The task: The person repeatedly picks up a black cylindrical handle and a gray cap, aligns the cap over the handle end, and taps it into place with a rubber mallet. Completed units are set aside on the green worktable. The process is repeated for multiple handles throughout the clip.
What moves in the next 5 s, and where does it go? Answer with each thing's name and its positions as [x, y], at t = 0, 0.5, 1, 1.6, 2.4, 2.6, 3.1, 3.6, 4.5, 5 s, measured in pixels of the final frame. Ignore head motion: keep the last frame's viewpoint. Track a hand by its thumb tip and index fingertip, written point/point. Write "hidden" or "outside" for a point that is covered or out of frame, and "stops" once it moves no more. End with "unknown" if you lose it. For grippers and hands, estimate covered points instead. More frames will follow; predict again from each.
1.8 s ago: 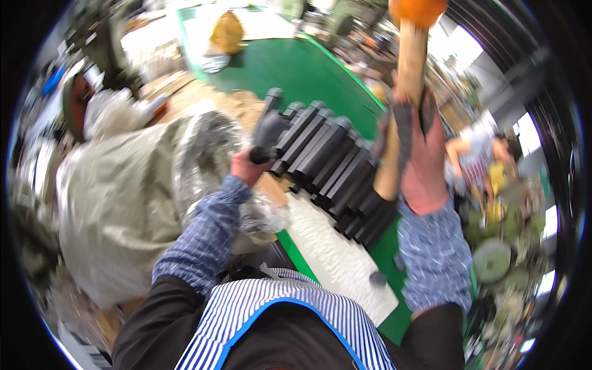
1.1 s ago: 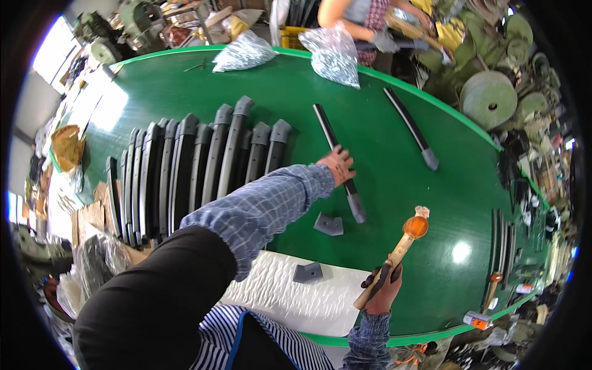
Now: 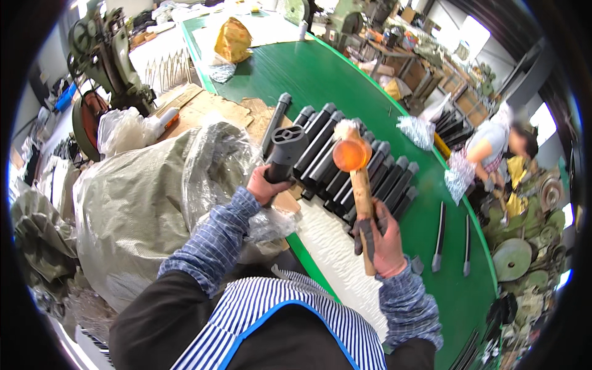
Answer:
orange mallet with wooden handle: [359, 185] [365, 82] [502, 127] [433, 292] [425, 252] [376, 197] [305, 142] [419, 79] [435, 297] [443, 271]
black handle with gray cap: [281, 162] [280, 155] [284, 157] [426, 223] [439, 215] stops
black handle with gray cap: hidden hidden hidden hidden [362, 161] [280, 156] [288, 161] [281, 160] [431, 218] [431, 218]
left hand: [293, 186]/[289, 176] [287, 177]/[284, 170] [297, 184]/[294, 174] [418, 227]/[425, 226] [351, 175]/[353, 165] [289, 172]/[287, 165] [295, 185]/[292, 172] [294, 181]/[289, 173] [412, 202]/[422, 197] [396, 182]/[392, 171]
right hand: [367, 216]/[368, 201] [393, 104]/[371, 108] [485, 172]/[473, 149] [429, 295]/[425, 295] [414, 259]/[415, 255] [378, 228]/[377, 218] [330, 155]/[330, 145] [392, 107]/[373, 114] [433, 301]/[425, 301] [438, 276]/[430, 276]

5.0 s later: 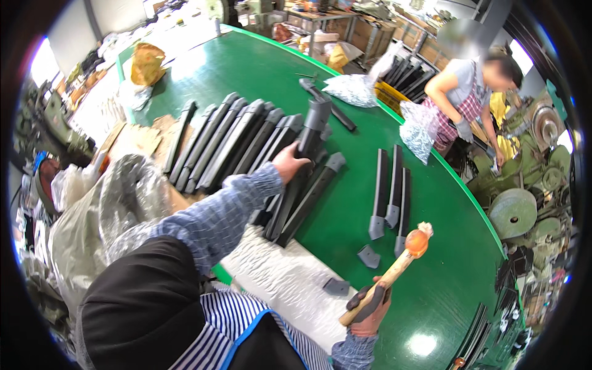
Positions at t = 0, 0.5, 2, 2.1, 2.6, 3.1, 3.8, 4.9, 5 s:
orange mallet with wooden handle: [392, 272] [145, 194] [125, 194] [163, 188] [400, 305] [377, 280] [139, 193] [109, 196] [144, 189]
black handle with gray cap: [300, 162] [144, 184] [144, 185] [145, 184] [351, 201] [376, 189] stops
black handle with gray cap: hidden hidden hidden hidden [319, 184] [312, 196] [126, 191] [127, 201] [121, 193]
left hand: [306, 162]/[301, 150] [157, 198]/[157, 191] [156, 204]/[156, 194] [162, 206]/[160, 195] [347, 216]/[354, 215] [320, 200]/[315, 177] [145, 196]/[146, 188] [149, 208]/[148, 198] [153, 210]/[153, 197]
right hand: [382, 281]/[375, 280] [153, 221]/[161, 202] [127, 222]/[137, 193] [165, 230]/[180, 224] [390, 309]/[385, 312] [371, 286]/[365, 287] [143, 235]/[158, 219] [118, 220]/[123, 202] [152, 233]/[163, 223]

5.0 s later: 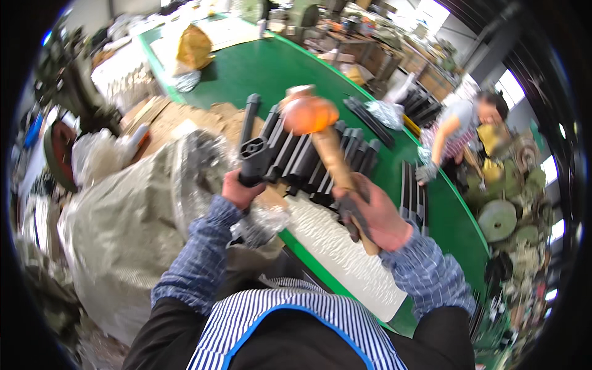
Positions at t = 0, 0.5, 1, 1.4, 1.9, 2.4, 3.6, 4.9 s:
orange mallet with wooden handle: [333, 162] [431, 262] [417, 248] [406, 222] [398, 46] [312, 128] [442, 255] [414, 86]
black handle with gray cap: [252, 165] [386, 190] [405, 187] stops
black handle with gray cap: hidden [361, 165] [353, 169] [303, 146] [247, 158] [253, 163] [397, 191] hidden
black handle with gray cap: hidden hidden hidden hidden hidden hidden [357, 180] [251, 163]
left hand: [270, 188]/[266, 177] [386, 202]/[388, 203] [363, 173]/[360, 157] [316, 161]/[313, 153] [261, 184]/[256, 177] [268, 185]/[262, 178] [391, 200]/[396, 199] [264, 189]/[259, 182]
right hand: [349, 198]/[346, 192] [428, 268]/[421, 269] [415, 252]/[410, 255] [400, 234]/[395, 234] [360, 108]/[345, 102] [316, 163]/[316, 145] [437, 258]/[431, 261] [369, 141]/[351, 135]

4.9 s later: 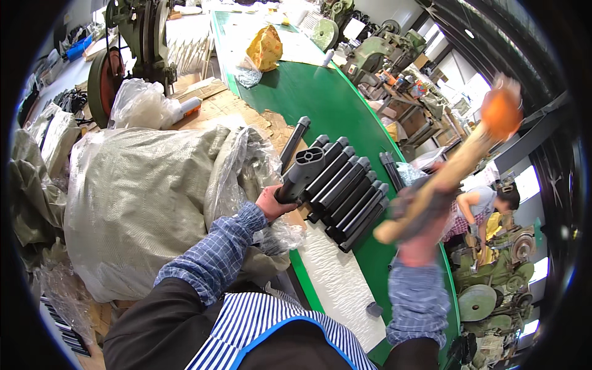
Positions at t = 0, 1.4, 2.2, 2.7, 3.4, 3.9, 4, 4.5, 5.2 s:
orange mallet with wooden handle: [458, 166] [388, 237] [396, 307] [408, 283] [317, 216] [389, 167] [474, 154] [348, 198] [409, 324]
black handle with gray cap: [296, 179] [323, 193] [403, 238] stops
black handle with gray cap: hidden hidden [375, 230] [357, 198] [271, 172] [288, 185] [288, 184] [300, 193] [397, 232]
left hand: [297, 206]/[293, 197] [314, 213]/[312, 204] [364, 235]/[371, 219] [343, 189]/[344, 186] [281, 188]/[277, 183] [291, 207]/[287, 201] [293, 205]/[289, 199] [298, 206]/[295, 200] [383, 230]/[388, 232]
right hand: [412, 197]/[398, 187] [381, 273]/[381, 265] [393, 310]/[387, 309] [399, 293]/[393, 293] [336, 224]/[340, 214] [391, 190]/[383, 190] [456, 163]/[438, 160] [356, 222]/[360, 215] [404, 325]/[400, 324]

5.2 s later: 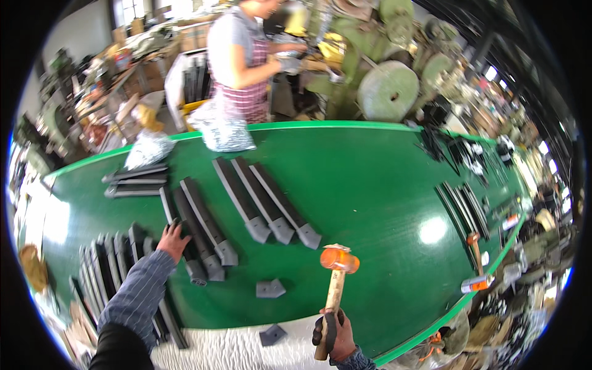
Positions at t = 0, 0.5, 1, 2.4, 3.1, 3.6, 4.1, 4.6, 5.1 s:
orange mallet with wooden handle: [334, 294] [319, 302] [273, 345] hidden outside [300, 299] [253, 340] hidden hidden
black handle with gray cap: [182, 237] [215, 231] stops
black handle with gray cap: hidden [152, 277] [158, 311] hidden [150, 362] [203, 248] stops
black handle with gray cap: hidden hidden hidden hidden hidden [142, 272] [115, 311] hidden hidden
left hand: [182, 245]/[189, 236] [172, 269]/[155, 250] [163, 298]/[157, 284] outside [170, 359]/[164, 348] [187, 253]/[190, 238] [131, 317]/[118, 306] outside outside
right hand: [327, 310]/[323, 311] [311, 319]/[306, 319] [268, 366]/[265, 362] unknown

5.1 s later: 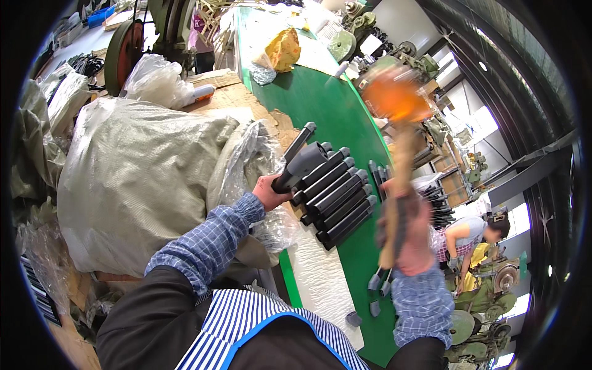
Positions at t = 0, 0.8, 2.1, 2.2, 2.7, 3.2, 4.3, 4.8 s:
orange mallet with wooden handle: [402, 162] [430, 155] [392, 332] [390, 329] [378, 324] [394, 306] [375, 200] [425, 282]
black handle with gray cap: [296, 171] [292, 173] [373, 257] [378, 262] [387, 271] [387, 271] hidden hidden
black handle with gray cap: hidden hidden [348, 208] [348, 208] [349, 207] [341, 183] [300, 178] [347, 251]
left hand: [292, 194]/[287, 186] [293, 194]/[288, 184] [365, 261]/[369, 264] [369, 265]/[376, 266] [347, 217]/[353, 202] [343, 200]/[342, 192] [303, 203]/[299, 196] [337, 253]/[344, 246]
right hand: [406, 184]/[385, 182] [430, 178]/[408, 178] [391, 335]/[381, 334] [390, 332]/[379, 331] [374, 330]/[367, 326] [384, 312]/[377, 313] [369, 230]/[369, 229] [410, 300]/[403, 297]

